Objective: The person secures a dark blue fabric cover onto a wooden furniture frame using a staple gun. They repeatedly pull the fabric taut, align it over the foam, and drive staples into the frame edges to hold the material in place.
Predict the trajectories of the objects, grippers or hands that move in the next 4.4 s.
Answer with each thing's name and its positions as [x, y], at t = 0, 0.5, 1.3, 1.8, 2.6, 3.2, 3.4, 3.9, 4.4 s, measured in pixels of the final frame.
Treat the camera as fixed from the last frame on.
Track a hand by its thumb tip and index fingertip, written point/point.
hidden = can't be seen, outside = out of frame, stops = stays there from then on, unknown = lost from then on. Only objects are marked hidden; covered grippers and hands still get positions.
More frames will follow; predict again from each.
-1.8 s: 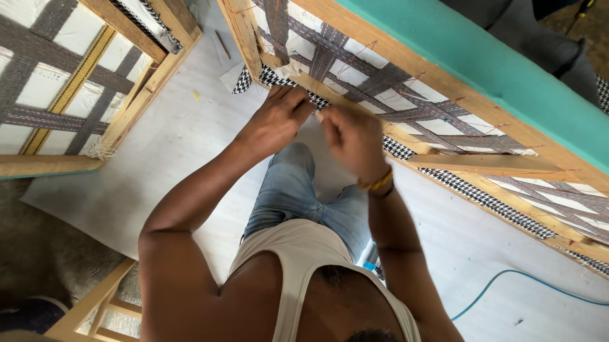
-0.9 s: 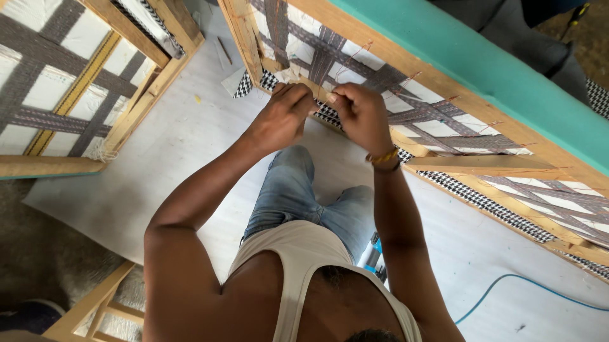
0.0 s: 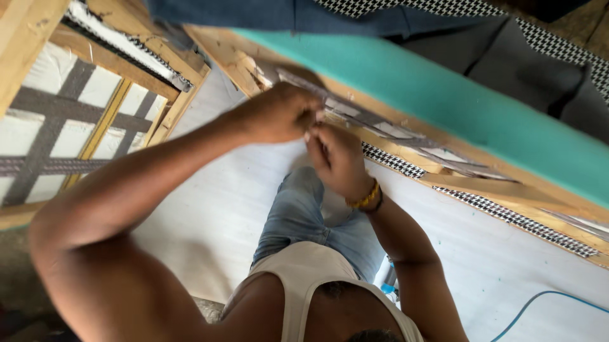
dark blue fabric cover with grey backing: [419, 33] [419, 33] [395, 31] [369, 73] [350, 30] [354, 54] [357, 73] [352, 69] [362, 42]
long metal needle: [319, 142] [335, 150] hidden hidden hidden [342, 136] [332, 157] [345, 142] [349, 106]
left hand: [312, 117]/[315, 118] [302, 146]/[299, 139] [296, 139]/[300, 130] [270, 210]/[282, 206] [260, 137]/[264, 141] [299, 128]/[314, 136] [289, 141]/[304, 162] [318, 131]/[289, 144] [320, 99]/[288, 102]
right hand: [310, 136]/[312, 135] [382, 94]/[391, 61] [365, 144]/[337, 116] [372, 157]/[346, 131] [323, 82]/[314, 51] [304, 119]/[292, 88] [315, 130]/[306, 113] [324, 123]/[308, 129] [320, 109]/[307, 116]

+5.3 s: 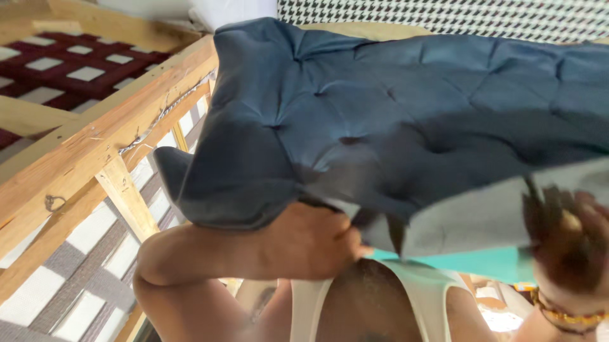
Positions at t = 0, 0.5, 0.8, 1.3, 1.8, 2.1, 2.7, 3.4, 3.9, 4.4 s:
blue pneumatic staple gun: hidden hidden hidden [481, 171] [458, 157] [407, 162] [355, 177] [363, 188] [360, 192] [359, 180]
dark blue fabric cover with grey backing: [381, 133] [379, 155] [369, 117] [377, 99] [401, 240] [387, 234] [383, 231] [327, 288] stops
long metal needle: hidden hidden hidden hidden [389, 164] [399, 153] [411, 151] hidden hidden hidden
thin orange thread: hidden hidden hidden hidden hidden [346, 165] [359, 155] [354, 148] [352, 144] hidden
left hand: [356, 255]/[345, 248] [326, 200]/[311, 196] [295, 190]/[271, 191] [294, 166]/[278, 159] [373, 175]/[346, 158] [382, 161]/[360, 141] [393, 155]/[364, 138] [363, 218]/[344, 208] [350, 159]/[348, 158] [354, 143]/[353, 140]

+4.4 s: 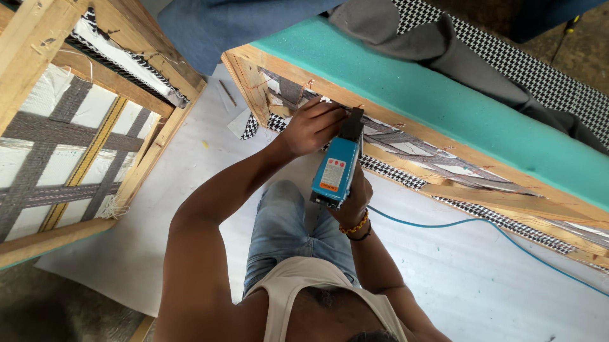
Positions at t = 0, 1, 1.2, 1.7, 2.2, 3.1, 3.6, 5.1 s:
blue pneumatic staple gun: [339, 163] [339, 173] [338, 165] [335, 164] [328, 230] [338, 164] [390, 226] [395, 261]
long metal needle: hidden [416, 101] [411, 88] [409, 83] hidden hidden hidden [346, 149]
thin orange thread: hidden hidden hidden hidden [346, 118] [343, 113] [342, 110] [361, 143]
left hand: [337, 131]/[340, 122] [370, 94]/[371, 86] [364, 84]/[367, 79] [368, 80]/[372, 75] [330, 148]/[335, 140] [340, 134]/[343, 125] [301, 127]/[315, 116] [311, 137]/[311, 133]
right hand: [317, 180]/[351, 154] [322, 185]/[350, 162] [316, 178]/[350, 152] [319, 172]/[350, 147] [321, 231]/[336, 207] [325, 181]/[356, 155] [376, 238]/[398, 232] [357, 202]/[357, 199]

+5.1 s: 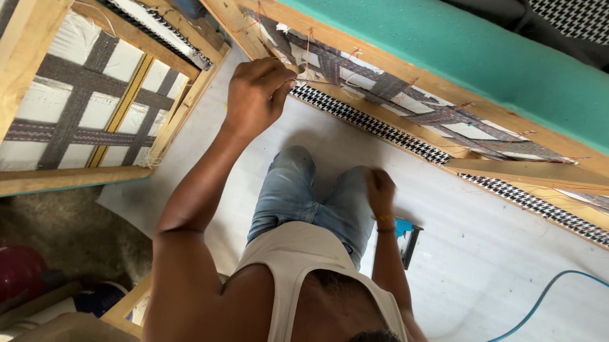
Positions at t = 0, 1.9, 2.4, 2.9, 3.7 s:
long metal needle: [306, 81] [404, 180] stops
right hand: [366, 169]/[367, 166] [403, 184]/[402, 177] [377, 184]/[381, 178] [343, 105]/[358, 91] [332, 173]/[330, 166]

